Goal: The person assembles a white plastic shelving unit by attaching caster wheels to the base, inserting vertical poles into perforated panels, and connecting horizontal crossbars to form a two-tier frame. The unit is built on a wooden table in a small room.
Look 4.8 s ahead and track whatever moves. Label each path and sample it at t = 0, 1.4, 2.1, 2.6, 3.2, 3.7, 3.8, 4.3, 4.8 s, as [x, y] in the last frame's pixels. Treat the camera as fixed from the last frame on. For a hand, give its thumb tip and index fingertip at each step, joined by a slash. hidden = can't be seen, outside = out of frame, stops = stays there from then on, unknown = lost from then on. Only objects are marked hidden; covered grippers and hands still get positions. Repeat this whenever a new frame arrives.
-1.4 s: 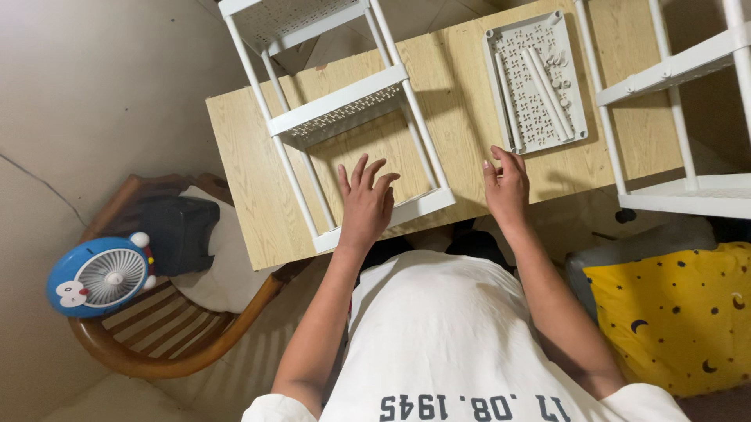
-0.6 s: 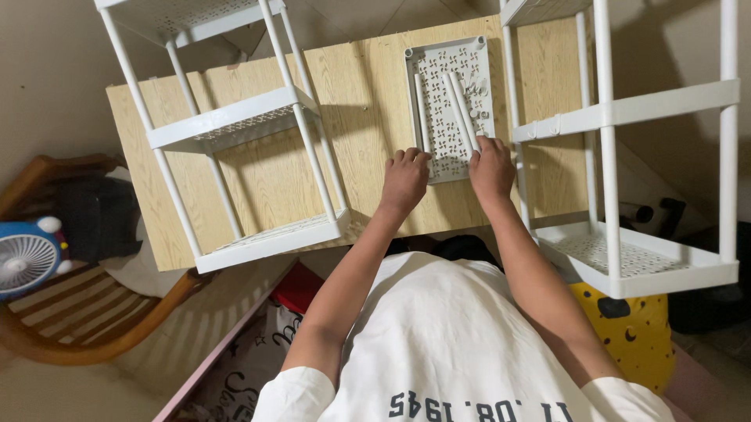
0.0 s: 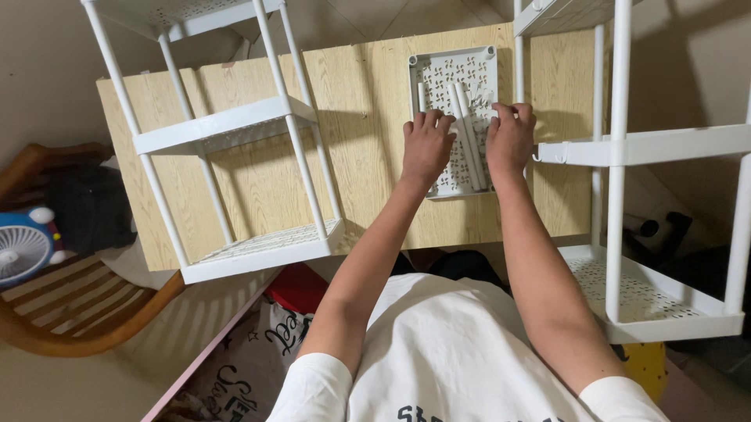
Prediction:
small white plastic hook: hidden [407, 162] [256, 247] [211, 263] [219, 255] [206, 235] [206, 231] [194, 230] [184, 174]
small white plastic hook: hidden [447, 155] [311, 235] [252, 258] [224, 266] [226, 239] [225, 235] [219, 220] [213, 166]
left hand: [451, 138]/[451, 120] [418, 160]/[411, 159] [269, 254]/[260, 235] [212, 267]/[213, 250] [219, 257]/[219, 244] [215, 243]/[206, 224] [217, 240]/[204, 218] [207, 238]/[188, 217] [193, 185]/[179, 162]
right hand: [494, 120]/[494, 108] [446, 150]/[449, 146] [321, 241]/[311, 219] [264, 261]/[261, 234] [237, 270]/[234, 243] [235, 244]/[233, 218] [234, 240]/[233, 214] [232, 227]/[230, 201] [231, 173]/[225, 150]

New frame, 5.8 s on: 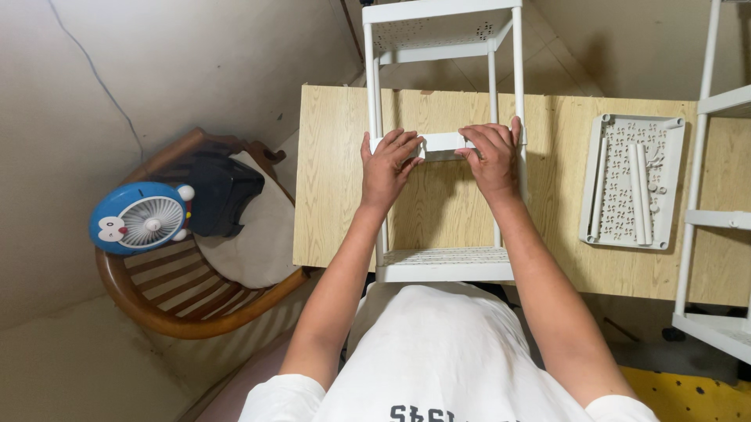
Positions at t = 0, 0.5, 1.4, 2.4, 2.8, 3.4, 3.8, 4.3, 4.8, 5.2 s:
small white plastic hook: [422, 149] [424, 152] [424, 145] [427, 142] [424, 128] stops
small white plastic hook: [467, 143] [465, 144] [461, 144] [464, 142] [456, 126] stops
left hand: [421, 160]/[422, 138] [422, 164]/[421, 143] [424, 155]/[424, 133] [428, 155]/[425, 131] [437, 164]/[430, 130] [612, 193]/[622, 181] [642, 158]/[650, 142] stops
right hand: [458, 150]/[462, 132] [459, 154]/[460, 133] [458, 156]/[458, 133] [460, 153]/[460, 130] [504, 171]/[513, 144] [657, 197]/[665, 185] [665, 172]/[670, 157] [656, 166]/[664, 149] [657, 170]/[661, 152] [661, 164]/[664, 151]

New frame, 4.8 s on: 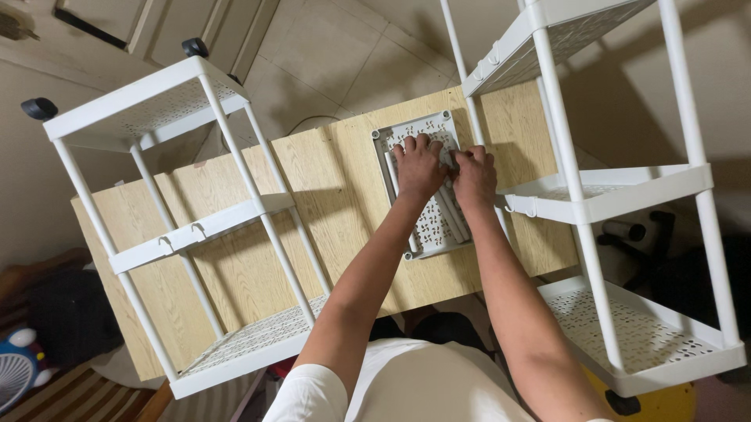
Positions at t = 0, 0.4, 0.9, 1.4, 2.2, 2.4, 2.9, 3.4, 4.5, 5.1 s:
small white plastic hook: hidden hidden [414, 178] [339, 277] [224, 391] [214, 400] [221, 383] [224, 381] [233, 367] [235, 364]
small white plastic hook: hidden hidden [448, 177] [363, 270] [269, 368] [274, 364] [279, 358] [271, 363] [268, 349] [265, 351]
left hand: [443, 170]/[436, 150] [444, 168]/[440, 149] [424, 185]/[415, 168] [346, 283]/[344, 267] [224, 390]/[226, 381] [223, 392]/[224, 382] [231, 388]/[224, 368] [230, 389]/[222, 364] [247, 374]/[231, 360] [245, 372]/[228, 358]
right hand: [459, 175]/[456, 156] [459, 169]/[456, 157] [443, 188]/[450, 169] [363, 280]/[361, 264] [268, 370]/[266, 364] [272, 370]/[272, 358] [276, 371]/[271, 345] [270, 374]/[265, 352] [271, 358]/[265, 344] [266, 357]/[252, 343]

